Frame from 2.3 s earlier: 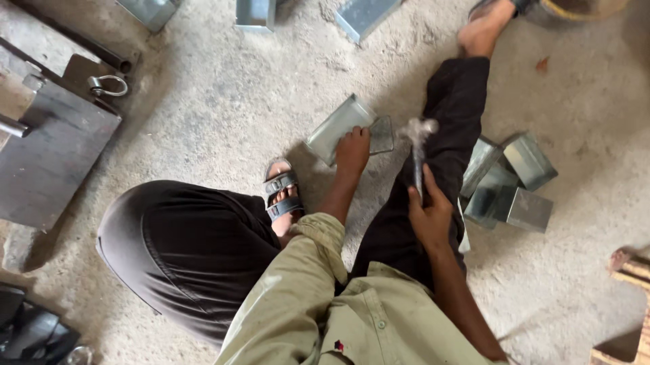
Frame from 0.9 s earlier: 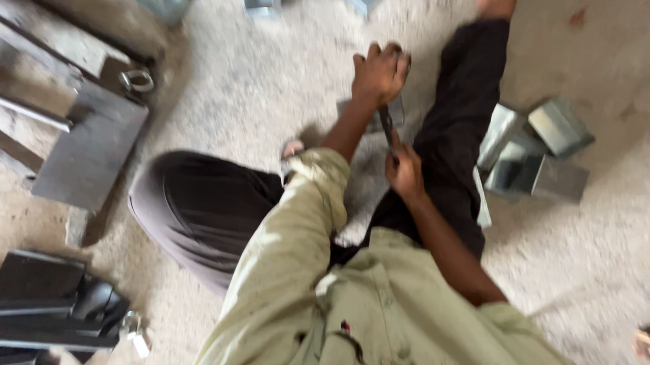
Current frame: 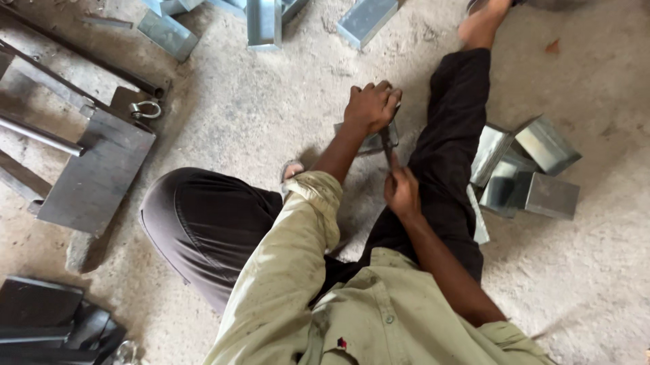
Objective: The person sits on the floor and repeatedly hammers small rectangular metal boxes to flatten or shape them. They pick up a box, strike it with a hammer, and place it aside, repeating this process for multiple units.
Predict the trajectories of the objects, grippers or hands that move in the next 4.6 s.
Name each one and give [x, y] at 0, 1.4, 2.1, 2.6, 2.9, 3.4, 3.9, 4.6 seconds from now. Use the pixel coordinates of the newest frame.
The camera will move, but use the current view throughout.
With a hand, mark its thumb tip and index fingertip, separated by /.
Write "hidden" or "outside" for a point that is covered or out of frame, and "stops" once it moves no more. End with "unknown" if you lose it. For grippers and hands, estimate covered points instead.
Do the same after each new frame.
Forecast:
ball-peen hammer: [387, 145] [418, 168] [418, 168] [418, 168] [418, 168] [399, 164] [385, 123] [445, 92]
rectangular sheet-metal box: [477, 218] [477, 218] [477, 218] [521, 197] [523, 170] [349, 142] [356, 139] [356, 122]
left hand: [395, 92]/[394, 95] [353, 77]/[356, 84] [358, 100]/[362, 102] [366, 100]/[371, 102] [398, 116]/[407, 116] [336, 127]/[339, 109] [345, 130]/[364, 116] [372, 123]/[373, 110]
right hand: [390, 174]/[391, 152] [470, 182]/[472, 177] [459, 215]/[481, 191] [490, 222]/[546, 193] [517, 172]/[538, 145] [394, 164]/[398, 158] [389, 147]/[400, 119] [441, 129]/[472, 103]

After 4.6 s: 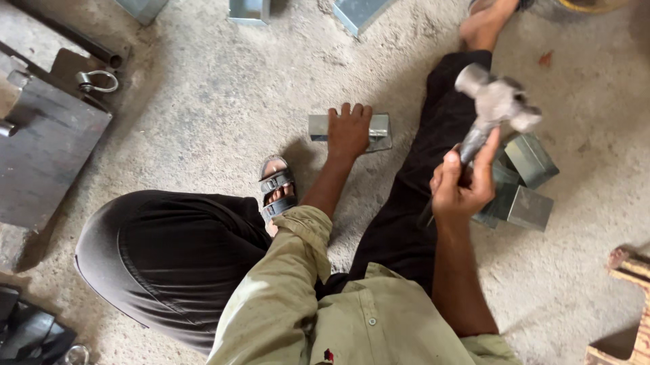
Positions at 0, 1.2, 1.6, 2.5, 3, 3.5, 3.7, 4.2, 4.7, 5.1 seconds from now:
ball-peen hammer: [475, 137] [420, 141] [397, 150] [349, 144] [398, 148] [430, 146] [401, 173] [395, 155] [395, 166] [397, 164]
rectangular sheet-metal box: [349, 127] [346, 127] [371, 116] [375, 116] [350, 131] [344, 128] [348, 109] [346, 106] [343, 112] [343, 118]
left hand: [364, 126]/[366, 111] [358, 120]/[360, 110] [352, 135]/[348, 114] [356, 131]/[351, 113] [362, 121]/[363, 110] [361, 131]/[356, 96] [345, 127]/[373, 90] [341, 127]/[376, 94] [342, 132]/[366, 94] [343, 140]/[367, 101]
right hand: [449, 157]/[485, 131] [410, 158]/[428, 129] [402, 176]/[427, 137] [369, 155]/[373, 125] [402, 162]/[419, 131] [418, 164]/[439, 139] [396, 170]/[412, 145] [393, 166]/[405, 141] [390, 174]/[403, 150] [390, 172]/[403, 150]

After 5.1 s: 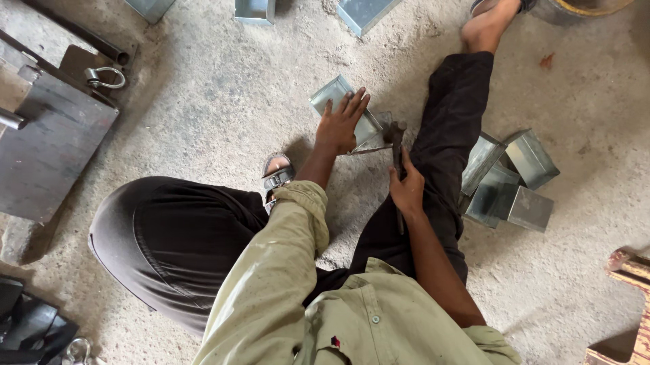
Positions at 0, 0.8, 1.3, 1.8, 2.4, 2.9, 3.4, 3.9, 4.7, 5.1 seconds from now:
ball-peen hammer: [397, 158] [393, 159] [396, 161] [395, 145] [404, 155] [493, 155] [447, 137] [444, 177] [414, 191] [406, 184]
rectangular sheet-metal box: [345, 114] [341, 107] [333, 118] [335, 116] [339, 118] [345, 123] [345, 126] [374, 113] [342, 120] [338, 110]
left hand: [345, 135]/[369, 97] [350, 123]/[359, 87] [348, 140]/[352, 134] [347, 137]/[353, 134] [350, 135]/[355, 130] [367, 105]/[362, 109] [367, 108]/[360, 115] [346, 115]/[350, 107] [363, 117]/[361, 103] [362, 119]/[366, 117]
right hand: [390, 167]/[404, 145] [388, 170]/[400, 146] [389, 170]/[402, 148] [391, 161]/[399, 137] [401, 162]/[410, 142] [457, 170]/[498, 152] [433, 162]/[459, 135] [422, 204]/[454, 180] [402, 204]/[423, 181] [397, 196]/[412, 172]

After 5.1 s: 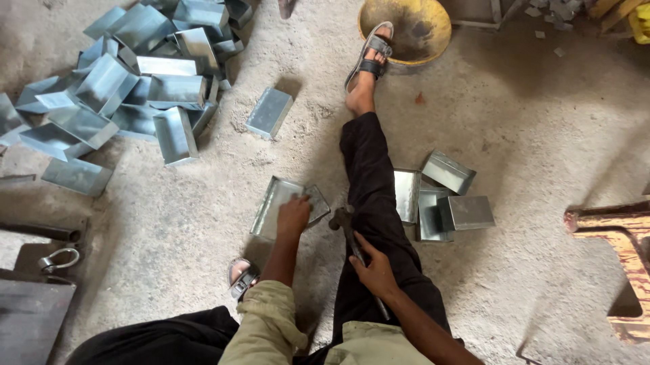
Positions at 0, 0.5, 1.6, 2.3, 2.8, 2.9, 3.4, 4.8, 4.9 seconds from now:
ball-peen hammer: [354, 246] [356, 252] [341, 204] [331, 207] [329, 204] [296, 220] [288, 228] [354, 207] [352, 212]
rectangular sheet-metal box: [281, 209] [300, 225] [304, 227] [288, 218] [318, 203] [320, 203] [318, 203] [283, 216] [284, 216]
left hand: [303, 208]/[307, 205] [292, 217]/[285, 205] [294, 218]/[306, 200] [298, 210]/[296, 201] [305, 221]/[295, 207] [306, 221]/[295, 207] [308, 221]/[295, 207] [306, 212]/[289, 204] [316, 223]/[300, 218]
right hand: [352, 260]/[356, 234] [354, 265]/[356, 240] [343, 227]/[345, 205] [332, 227]/[333, 200] [325, 240]/[329, 210] [304, 242]/[297, 222] [304, 241]/[294, 220] [357, 231]/[362, 208] [354, 238]/[359, 214]

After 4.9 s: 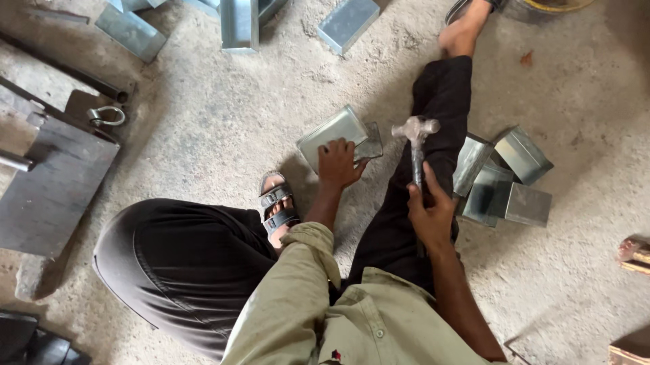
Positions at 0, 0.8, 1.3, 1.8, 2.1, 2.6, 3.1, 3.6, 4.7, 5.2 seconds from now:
ball-peen hammer: [417, 159] [398, 154] [410, 157] [564, 211] [419, 150] [416, 144] [379, 158] [469, 152] [415, 160] [423, 195]
rectangular sheet-metal box: [331, 138] [341, 134] [343, 133] [334, 131] [335, 129] [336, 131] [342, 137] [338, 139] [340, 141] [374, 135]
left hand: [363, 156]/[347, 145] [357, 161]/[344, 150] [356, 159]/[356, 150] [353, 157]/[348, 147] [351, 152]/[348, 145] [352, 153]/[349, 147] [352, 153]/[356, 146] [358, 114]/[347, 135] [356, 120]/[345, 142] [345, 145]/[344, 141]
right hand: [410, 187]/[424, 163] [398, 182]/[406, 160] [408, 185]/[419, 161] [515, 219]/[590, 204] [416, 178]/[430, 154] [415, 171]/[426, 145] [391, 175]/[383, 152] [453, 183]/[477, 161] [408, 192]/[421, 167] [402, 223]/[420, 200]

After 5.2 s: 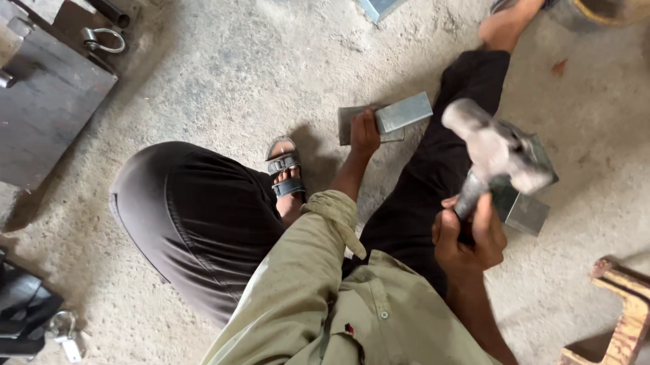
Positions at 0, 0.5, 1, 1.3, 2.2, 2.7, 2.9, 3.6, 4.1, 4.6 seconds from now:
ball-peen hammer: [475, 185] [432, 151] [417, 146] [423, 158] [442, 139] [428, 139] [424, 153] [420, 155] [418, 153] [402, 150]
rectangular sheet-metal box: [403, 113] [401, 117] [398, 115] [408, 115] [367, 123] [366, 120] [365, 124] [365, 114] [360, 110] [396, 94]
left hand: [371, 118]/[371, 114] [374, 116]/[374, 109] [371, 113]/[373, 115] [378, 104]/[380, 119] [389, 98]/[375, 120] [388, 96]/[374, 123] [389, 98]/[375, 117] [313, 70]/[320, 73] [328, 112]/[321, 95] [426, 87]/[418, 70]
right hand: [446, 210]/[470, 190] [417, 181]/[434, 156] [413, 178]/[426, 152] [424, 184]/[438, 160] [439, 159]/[454, 136] [428, 164]/[438, 139] [423, 172]/[434, 151] [416, 168]/[426, 151] [411, 168]/[423, 149] [400, 172]/[410, 149]

